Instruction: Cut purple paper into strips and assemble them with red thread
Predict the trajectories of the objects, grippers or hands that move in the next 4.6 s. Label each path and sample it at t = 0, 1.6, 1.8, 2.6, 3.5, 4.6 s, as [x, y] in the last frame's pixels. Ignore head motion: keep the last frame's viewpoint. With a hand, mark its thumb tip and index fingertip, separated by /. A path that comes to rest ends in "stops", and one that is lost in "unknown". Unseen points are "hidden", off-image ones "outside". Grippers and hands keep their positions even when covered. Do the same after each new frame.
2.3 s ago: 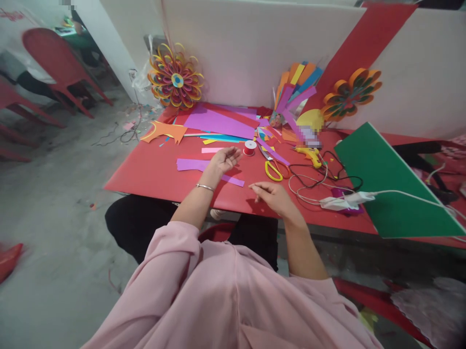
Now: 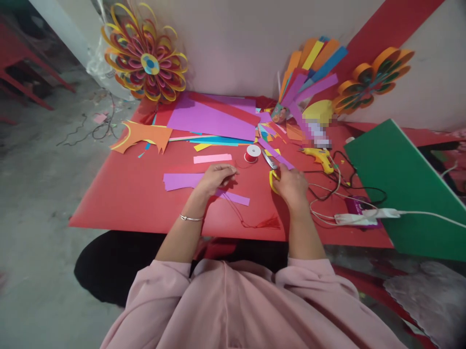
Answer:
yellow-handled scissors: [273, 172] [269, 188] [282, 182] [275, 172] stops
red thread with tassel: [249, 225] [246, 225] [247, 225] [241, 220] [242, 219] [243, 211]
left hand: [237, 170]/[237, 174] [232, 167]/[233, 170] [232, 164]/[234, 167] [236, 164]/[234, 171] [237, 163]/[231, 169] [232, 158]/[227, 165]
right hand: [276, 176]/[280, 169] [260, 184]/[259, 192] [271, 180]/[278, 172] [229, 158]/[228, 161] [236, 157]/[232, 159] [231, 169]/[227, 168]

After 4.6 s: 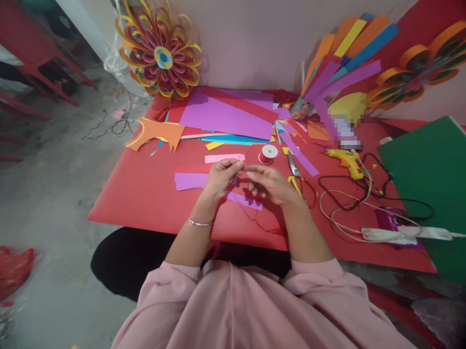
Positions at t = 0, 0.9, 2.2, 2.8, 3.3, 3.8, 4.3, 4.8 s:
left hand: [247, 161]/[241, 167] [251, 173]/[244, 177] [250, 167]/[246, 171] [248, 164]/[244, 166] [247, 163]/[243, 165] [242, 162]/[238, 164] [249, 168]/[246, 170] [252, 170]/[246, 169]
right hand: [245, 173]/[240, 171] [252, 171]/[253, 176] [254, 163]/[252, 164] [250, 164]/[249, 167] [246, 167]/[245, 171] [247, 170]/[246, 173] stops

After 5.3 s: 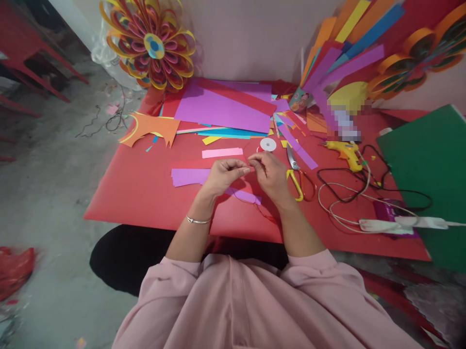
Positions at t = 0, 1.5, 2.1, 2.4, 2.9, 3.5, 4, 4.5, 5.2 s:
left hand: [253, 170]/[248, 170] [248, 167]/[243, 168] [246, 166]/[243, 167] [246, 167]/[243, 167] [245, 166]/[243, 167] [241, 165]/[244, 167] [245, 168]/[246, 169] stops
right hand: [251, 160]/[248, 164] [244, 167]/[248, 167] [246, 165]/[249, 167] [246, 165]/[250, 167] [246, 166]/[250, 168] [247, 164]/[248, 167] [250, 167]/[244, 166] [252, 164]/[249, 162] [257, 157]/[260, 153]

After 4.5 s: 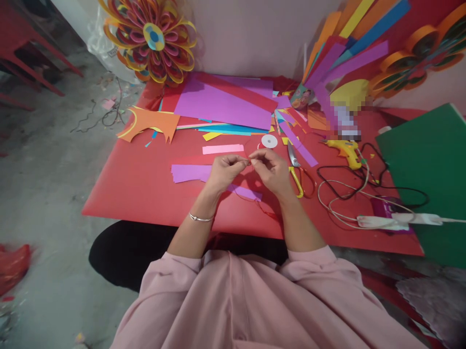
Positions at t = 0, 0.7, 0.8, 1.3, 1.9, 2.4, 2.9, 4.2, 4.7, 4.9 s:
red thread with tassel: [260, 205] [259, 202] [259, 202] [259, 202] [260, 202] [242, 195] [240, 186] [227, 167] [240, 172] [240, 173]
left hand: [247, 163]/[249, 164] [248, 161]/[248, 163] [248, 157]/[248, 160] [251, 149]/[249, 158] [249, 163]/[247, 167] [233, 140]/[227, 152] [211, 129]/[213, 142] [231, 146]/[231, 155] [241, 144]/[239, 162] [247, 152]/[241, 161]
right hand: [253, 160]/[250, 158] [259, 153]/[262, 150] [258, 154]/[260, 150] [259, 153]/[261, 149] [253, 152]/[254, 160] [247, 185]/[251, 172] [261, 191]/[263, 194] [230, 164]/[227, 157] [244, 155]/[243, 159] [243, 155]/[245, 159]

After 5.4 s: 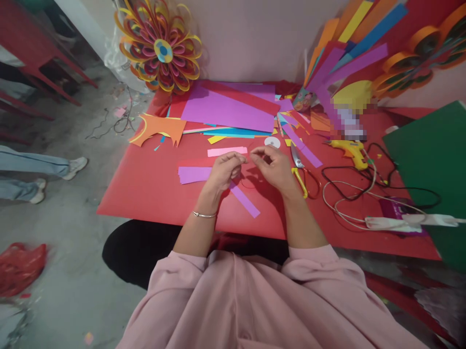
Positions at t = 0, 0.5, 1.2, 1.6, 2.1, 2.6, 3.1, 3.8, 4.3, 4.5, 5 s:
red thread with tassel: [243, 174] [246, 174] [271, 192] [269, 175] [242, 172] [215, 127] [251, 151] [258, 157] [251, 152] [252, 152] [263, 148]
left hand: [247, 158]/[244, 163] [248, 153]/[248, 165] [269, 168]/[270, 172] [273, 168]/[274, 173] [247, 143]/[245, 151] [199, 130]/[199, 136] [252, 148]/[256, 147] [262, 157]/[264, 158] [255, 150]/[259, 151] [255, 150]/[260, 150] [262, 146]/[264, 146]
right hand: [247, 157]/[247, 155] [249, 159]/[244, 161] [289, 118]/[278, 124] [369, 72]/[365, 67] [356, 91]/[348, 91] [274, 120]/[270, 117] [263, 153]/[262, 136] [265, 146]/[268, 133] [301, 132]/[310, 132] unknown

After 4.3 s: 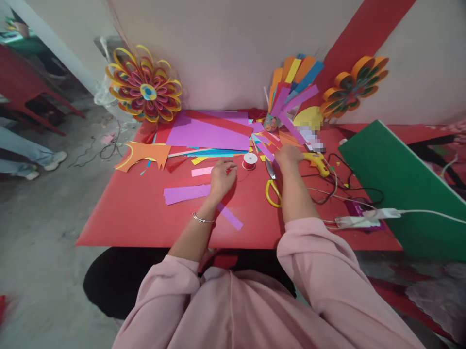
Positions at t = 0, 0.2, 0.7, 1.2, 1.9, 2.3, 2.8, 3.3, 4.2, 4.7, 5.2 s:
red thread with tassel: [232, 169] [232, 169] [239, 165] [238, 167] [231, 175] [220, 175] [232, 170] [231, 168] [251, 143] [262, 138] [245, 139]
purple paper strip: [266, 151] [266, 151] [266, 151] [256, 182] [252, 181] [256, 160] [289, 93] [286, 94] [302, 100] [295, 96] [286, 98]
left hand: [234, 167]/[238, 168] [234, 168]/[238, 167] [238, 164]/[240, 164] [244, 166]/[242, 154] [233, 158]/[231, 161] [213, 152]/[217, 158] [230, 158]/[230, 162] [230, 158]/[229, 160] [255, 134]/[252, 139] [267, 127]/[264, 134] [251, 120]/[248, 127]

